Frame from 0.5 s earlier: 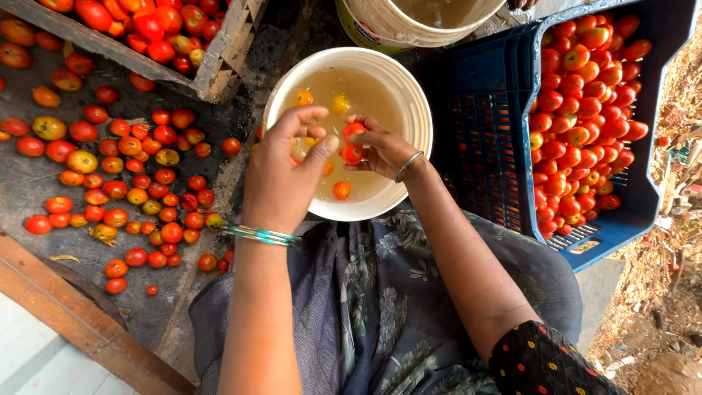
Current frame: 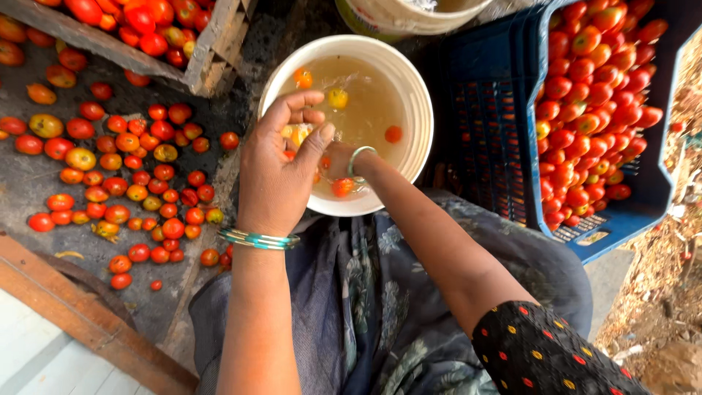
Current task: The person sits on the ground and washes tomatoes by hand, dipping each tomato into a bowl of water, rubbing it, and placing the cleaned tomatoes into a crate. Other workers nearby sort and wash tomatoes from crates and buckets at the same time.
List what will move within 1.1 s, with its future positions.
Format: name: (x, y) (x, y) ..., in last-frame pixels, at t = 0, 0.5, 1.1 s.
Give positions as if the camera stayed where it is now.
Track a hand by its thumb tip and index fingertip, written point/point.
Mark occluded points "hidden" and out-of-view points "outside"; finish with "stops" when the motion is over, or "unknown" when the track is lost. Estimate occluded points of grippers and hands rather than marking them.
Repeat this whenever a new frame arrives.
right hand: (325, 175)/(321, 164) (306, 189)/(307, 179) (336, 187)/(332, 167)

